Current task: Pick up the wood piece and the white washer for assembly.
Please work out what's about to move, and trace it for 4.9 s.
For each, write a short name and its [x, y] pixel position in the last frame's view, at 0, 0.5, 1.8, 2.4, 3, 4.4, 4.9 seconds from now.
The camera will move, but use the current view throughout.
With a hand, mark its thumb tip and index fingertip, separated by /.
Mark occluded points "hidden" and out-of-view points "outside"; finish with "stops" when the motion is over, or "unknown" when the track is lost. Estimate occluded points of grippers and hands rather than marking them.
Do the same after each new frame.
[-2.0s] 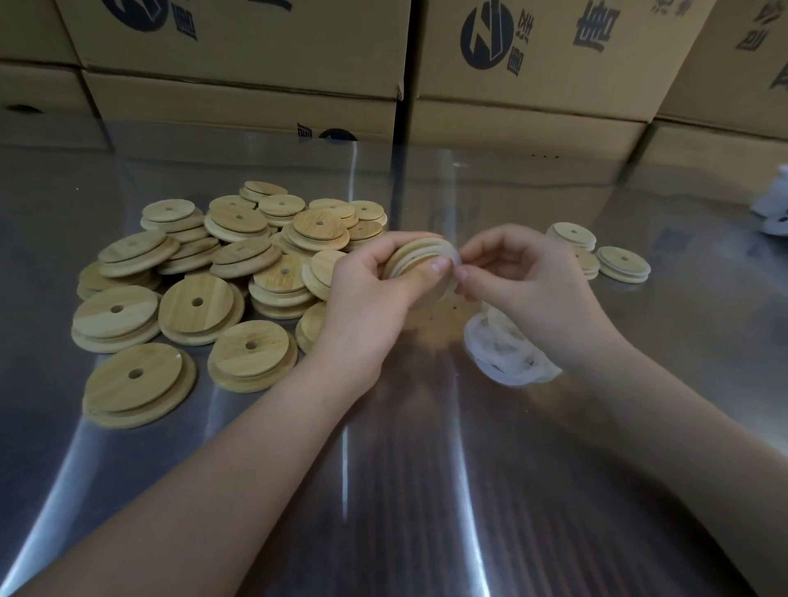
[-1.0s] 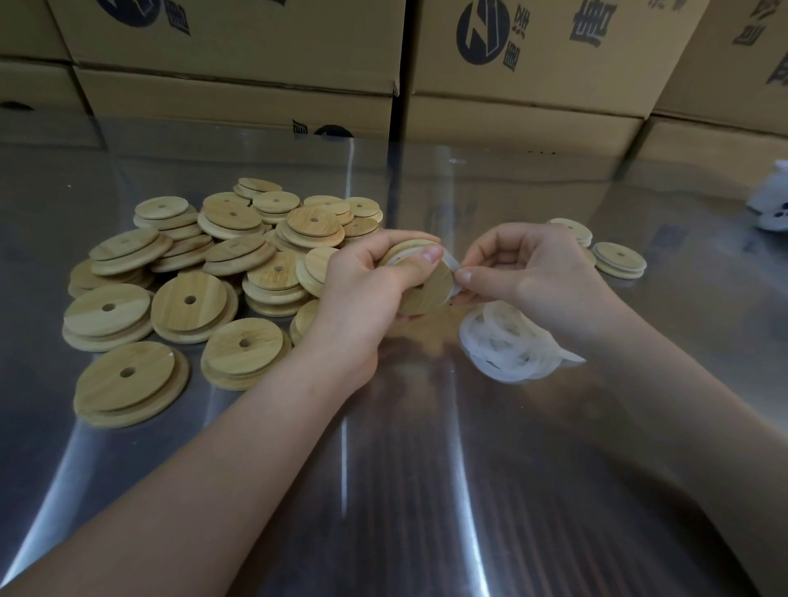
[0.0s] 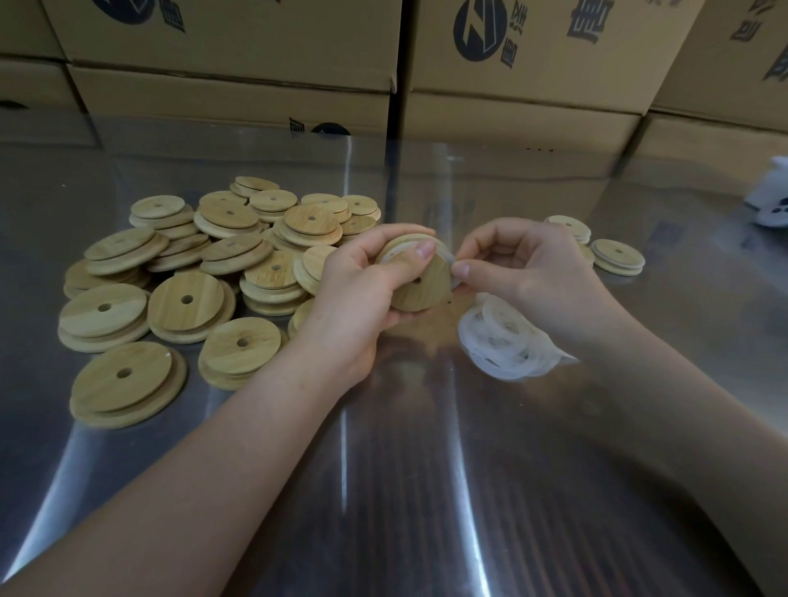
white silicone washer ring: [426, 263] [426, 268] [433, 281] [420, 276] [419, 272] [418, 273] [424, 263]
left hand: [432, 248]/[437, 239] [427, 249]/[431, 236] [436, 265]/[435, 239] [428, 261]/[427, 237] [418, 256]/[419, 237] [421, 258]/[411, 240] [430, 252]/[422, 233]
right hand: [452, 269]/[458, 266] [455, 273]/[454, 259] [462, 278]/[471, 253] [459, 275]/[464, 250] [457, 289]/[460, 260] [454, 274]/[474, 244] [450, 264]/[447, 249]

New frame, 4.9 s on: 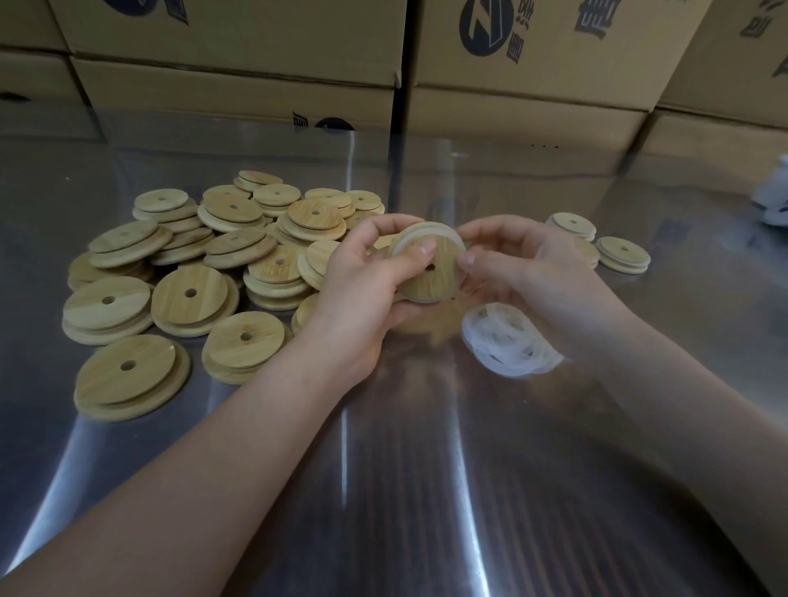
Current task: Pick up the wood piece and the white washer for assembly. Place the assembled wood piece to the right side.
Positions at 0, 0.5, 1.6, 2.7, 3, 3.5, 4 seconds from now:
round wooden lid with hole: [427, 262] [437, 260] [528, 229] [530, 239] [524, 238] [511, 240] [496, 234]
white silicone washer ring: [428, 259] [439, 255] [526, 234] [529, 244] [522, 243] [508, 243] [494, 238]
left hand: [435, 248]/[427, 228] [417, 235]/[434, 226] [450, 272]/[472, 276] [451, 287]/[472, 289] [452, 287]/[474, 291] stops
right hand: [455, 260]/[452, 245] [467, 257]/[460, 250] [535, 237]/[538, 220] [547, 254]/[535, 235] [531, 252]/[528, 229] [517, 254]/[516, 241] [497, 246]/[474, 252]

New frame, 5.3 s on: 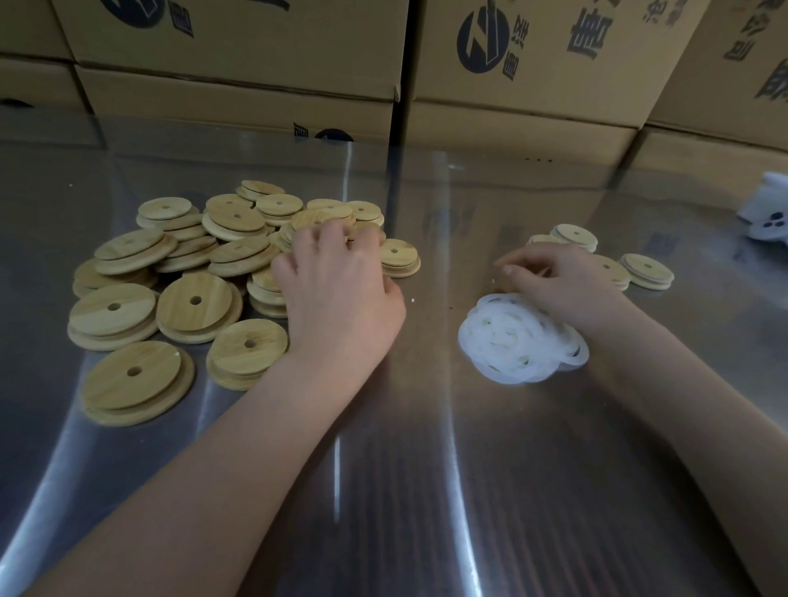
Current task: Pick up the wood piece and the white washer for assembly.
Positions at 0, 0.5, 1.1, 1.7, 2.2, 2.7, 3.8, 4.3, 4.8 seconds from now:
round wooden lid with hole: hidden hidden [387, 243] [415, 272] [428, 280] [417, 272] [450, 283] stops
white silicone washer ring: hidden hidden [502, 302] [501, 283] [489, 250] [470, 278] [453, 288] [450, 283] [451, 280]
left hand: [381, 274]/[375, 234] [356, 289]/[349, 245] [407, 263]/[364, 183] [468, 263]/[401, 248] [434, 283]/[422, 258] [420, 239]/[420, 245] [454, 291]/[460, 244] [445, 288]/[456, 234] [445, 290]/[459, 232]
right hand: [508, 264]/[493, 267] [492, 288]/[492, 294] [495, 280]/[499, 284] [501, 257]/[503, 260] [511, 233]/[507, 231] [487, 249]/[489, 249] [466, 257]/[467, 259] [470, 254]/[473, 256] [476, 254]/[478, 256]

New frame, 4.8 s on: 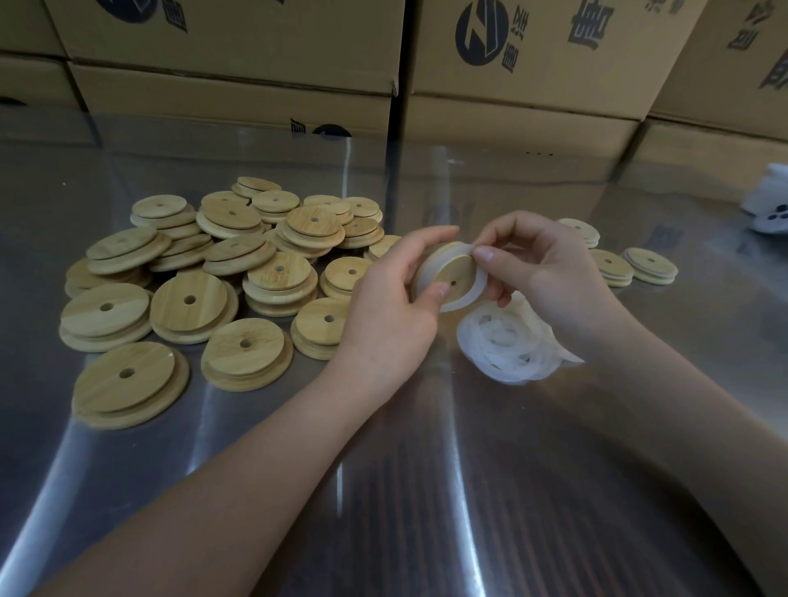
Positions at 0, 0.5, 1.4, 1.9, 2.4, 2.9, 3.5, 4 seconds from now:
round wooden lid with hole: [447, 276] [448, 274] [435, 275] [423, 286] [426, 282] [427, 288] [425, 267] [432, 256]
white silicone washer ring: [451, 277] [453, 275] [437, 278] [428, 294] [431, 290] [433, 294] [436, 276] [434, 264]
left hand: [444, 287]/[458, 227] [445, 278]/[464, 236] [448, 273]/[457, 218] [446, 274]/[453, 238] [442, 280]/[459, 244] [443, 278]/[460, 252] [440, 278]/[456, 240] [424, 272]/[442, 245]
right hand: [476, 249]/[478, 252] [476, 250]/[478, 252] [459, 263]/[463, 265] [448, 275]/[456, 270] [455, 276]/[461, 275] [458, 277]/[458, 274] [460, 269]/[458, 267] [470, 255]/[469, 257]

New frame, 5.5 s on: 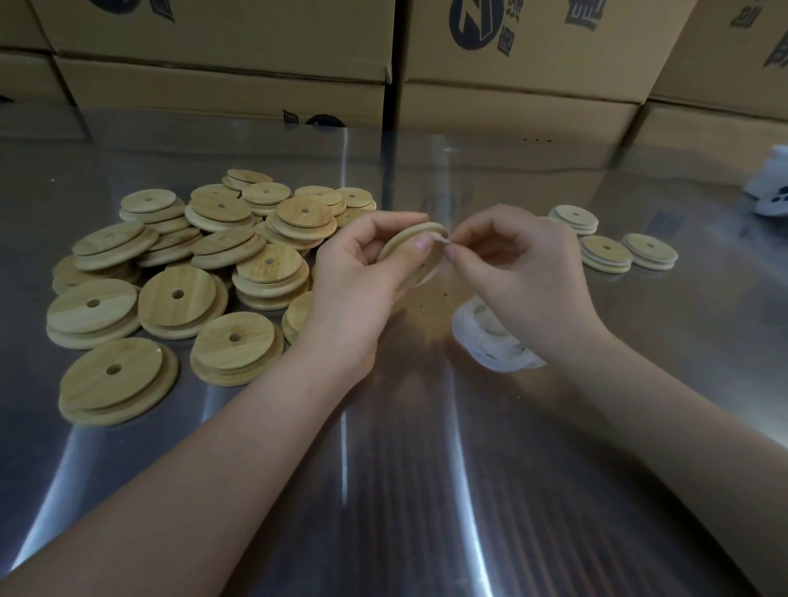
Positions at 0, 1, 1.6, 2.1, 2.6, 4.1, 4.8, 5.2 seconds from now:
round wooden lid with hole: [412, 250] [424, 241] [420, 250] [411, 255] [413, 242] [416, 248] [420, 251] [423, 263]
left hand: [427, 245]/[427, 222] [400, 261]/[433, 223] [416, 262]/[437, 234] [429, 266]/[439, 238] [436, 249]/[431, 227] [424, 268]/[427, 242] [434, 266]/[431, 239] [426, 254]/[422, 238]
right hand: [452, 248]/[451, 249] [462, 239]/[459, 239] [463, 244]/[461, 246] [438, 261]/[444, 255] [456, 246]/[454, 244] [468, 246]/[465, 247] [463, 250]/[459, 254] [457, 246]/[453, 241]

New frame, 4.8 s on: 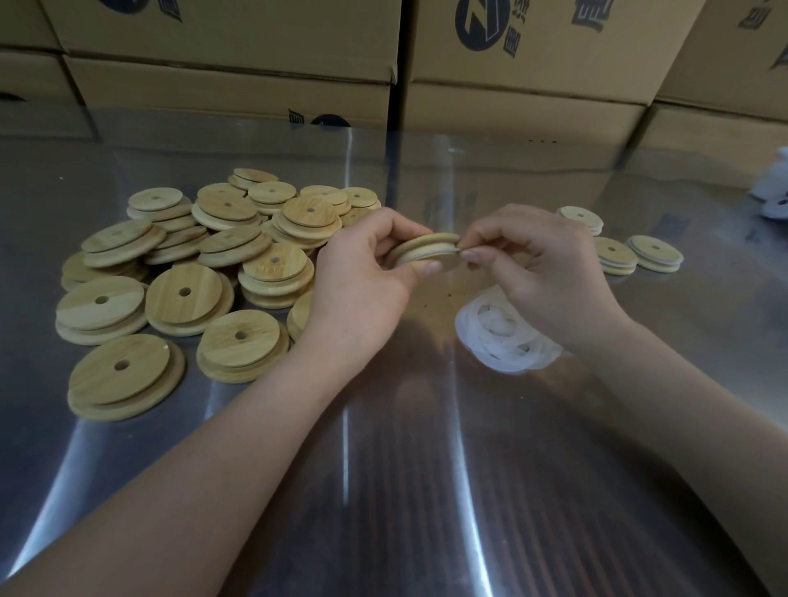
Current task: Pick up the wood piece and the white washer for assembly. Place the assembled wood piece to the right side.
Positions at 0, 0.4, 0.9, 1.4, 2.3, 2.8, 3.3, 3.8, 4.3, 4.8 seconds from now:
round wooden lid with hole: [425, 251] [428, 262] [419, 252] [423, 257] [424, 268] [434, 238] [439, 228] [449, 227] [523, 213] [576, 231]
white silicone washer ring: [426, 252] [428, 259] [421, 255] [424, 259] [423, 265] [434, 239] [439, 229] [449, 228] [521, 218] [575, 235]
left hand: [439, 266]/[436, 239] [431, 254]/[427, 238] [415, 235]/[407, 226] [422, 244]/[414, 234] [429, 258]/[429, 238] [411, 231]/[414, 216] [408, 235]/[411, 228] [417, 228]/[418, 222] [443, 256]/[458, 267] [455, 281]/[472, 293]
right hand: [468, 250]/[464, 254] [462, 246]/[458, 241] [456, 256]/[455, 261] [459, 259]/[462, 264] [462, 254]/[465, 259] [463, 245]/[451, 248] [473, 237]/[456, 246] [473, 226]/[458, 234] [544, 216]/[532, 205] [580, 247]/[584, 220]

